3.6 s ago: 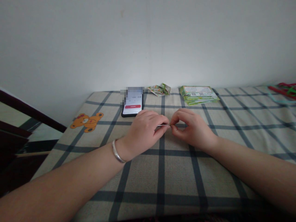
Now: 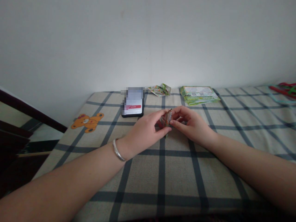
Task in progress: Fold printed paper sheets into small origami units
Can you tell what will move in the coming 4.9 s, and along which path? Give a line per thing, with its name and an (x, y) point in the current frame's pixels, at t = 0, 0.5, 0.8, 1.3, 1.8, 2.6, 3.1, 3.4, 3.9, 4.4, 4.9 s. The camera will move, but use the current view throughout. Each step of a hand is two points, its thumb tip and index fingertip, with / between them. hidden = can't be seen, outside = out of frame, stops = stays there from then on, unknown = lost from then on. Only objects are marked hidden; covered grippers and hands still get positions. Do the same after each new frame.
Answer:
folded green and white printed paper: (167, 119) (169, 121) (168, 121) (169, 122) (169, 126) (167, 127) (169, 125) (168, 126) (166, 126) (164, 126) (164, 126)
left hand: (169, 128)/(169, 112) (167, 127)/(168, 112) (166, 126)/(168, 114) (165, 125)/(170, 115) (165, 128)/(170, 118) (164, 128)/(164, 122) (163, 126)/(165, 120) (162, 126)/(159, 125) (158, 125)/(157, 126) (156, 125)/(154, 128) (155, 125)/(157, 125)
right hand: (169, 123)/(170, 118) (171, 122)/(170, 116) (175, 121)/(169, 116) (176, 122)/(169, 114) (177, 122)/(171, 121) (179, 127)/(170, 129) (177, 123)/(170, 120) (177, 124)/(172, 121) (174, 126)/(172, 126) (173, 130)/(170, 130) (173, 131)/(168, 132)

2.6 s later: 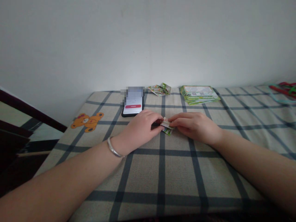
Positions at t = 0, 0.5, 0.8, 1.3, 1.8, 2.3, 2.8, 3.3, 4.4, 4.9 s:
left hand: (163, 127)/(164, 122) (163, 125)/(165, 120) (162, 126)/(159, 124) (158, 124)/(157, 125) (156, 124)/(154, 127) (154, 124)/(157, 124) (158, 126)/(161, 127) (157, 127)/(161, 128) (155, 132)/(164, 130) (156, 131)/(162, 130)
right hand: (178, 127)/(170, 128) (176, 122)/(170, 119) (177, 123)/(172, 120) (174, 125)/(172, 125) (173, 129)/(170, 130) (173, 130)/(168, 131) (175, 132)/(167, 131) (177, 129)/(169, 132) (172, 129)/(167, 124) (171, 129)/(165, 124)

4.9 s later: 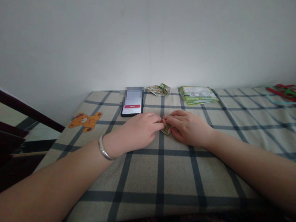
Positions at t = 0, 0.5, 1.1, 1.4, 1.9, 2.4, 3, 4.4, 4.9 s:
left hand: (155, 130)/(162, 130) (155, 127)/(163, 125) (155, 130)/(160, 127) (159, 129)/(158, 128) (159, 128)/(155, 129) (159, 126)/(156, 128) (160, 128)/(156, 129) (159, 125)/(157, 127) (161, 126)/(158, 128)
right hand: (170, 128)/(165, 124) (173, 128)/(164, 122) (173, 129)/(165, 125) (173, 128)/(170, 128) (173, 128)/(174, 128) (173, 128)/(172, 128) (173, 127)/(173, 128) (175, 123)/(174, 125) (175, 124)/(178, 128)

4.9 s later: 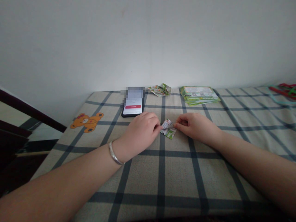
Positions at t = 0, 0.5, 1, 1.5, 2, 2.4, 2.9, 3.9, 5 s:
folded green and white printed paper: (168, 129) (170, 132) (170, 132) (169, 132) (170, 132) stops
left hand: (162, 128)/(159, 129) (163, 129)/(160, 131) (163, 129)/(160, 132) (164, 128)/(164, 128) (166, 129)/(167, 123) (170, 132)/(169, 124) (169, 131)/(168, 125) (167, 131)/(167, 124) (169, 135)/(167, 129)
right hand: (176, 125)/(179, 129) (175, 126)/(179, 130) (172, 126)/(178, 130) (173, 126)/(176, 128) (171, 127)/(174, 128) (174, 130)/(175, 133) (171, 127)/(174, 129) (172, 127)/(174, 129) (175, 130)/(172, 130)

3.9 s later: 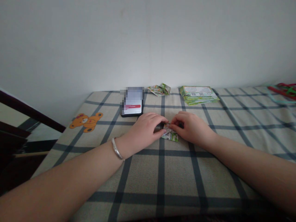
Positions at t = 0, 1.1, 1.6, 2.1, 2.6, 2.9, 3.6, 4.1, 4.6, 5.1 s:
left hand: (166, 130)/(166, 123) (168, 134)/(167, 129) (167, 133)/(166, 129) (165, 136)/(167, 137) (159, 137)/(168, 138) (157, 139)/(168, 139) (158, 139)/(164, 139) (159, 138)/(160, 141) (165, 133)/(168, 126) (166, 133)/(167, 123)
right hand: (171, 126)/(173, 128) (174, 129)/(171, 129) (174, 132)/(170, 135) (175, 132)/(170, 134) (177, 134)/(172, 134) (178, 134)/(172, 134) (183, 128)/(176, 133) (186, 126)/(179, 132) (182, 127)/(179, 130) (178, 126)/(176, 126)

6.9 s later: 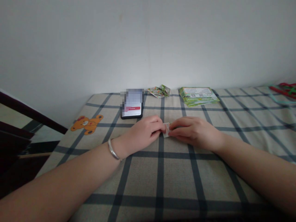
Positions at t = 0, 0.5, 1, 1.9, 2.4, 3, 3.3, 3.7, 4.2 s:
left hand: (160, 130)/(165, 134) (163, 136)/(162, 135) (161, 133)/(159, 136) (162, 128)/(159, 130) (163, 128)/(160, 129) (164, 130)/(164, 130) (163, 133)/(166, 132) (162, 133)/(163, 134) (160, 135)/(165, 132)
right hand: (175, 137)/(170, 137) (178, 138)/(171, 130) (177, 131)/(175, 132) (177, 127)/(174, 127) (174, 129)/(171, 129) (173, 127)/(171, 129) (173, 128)/(171, 128) (173, 131)/(169, 132) (175, 130)/(170, 132)

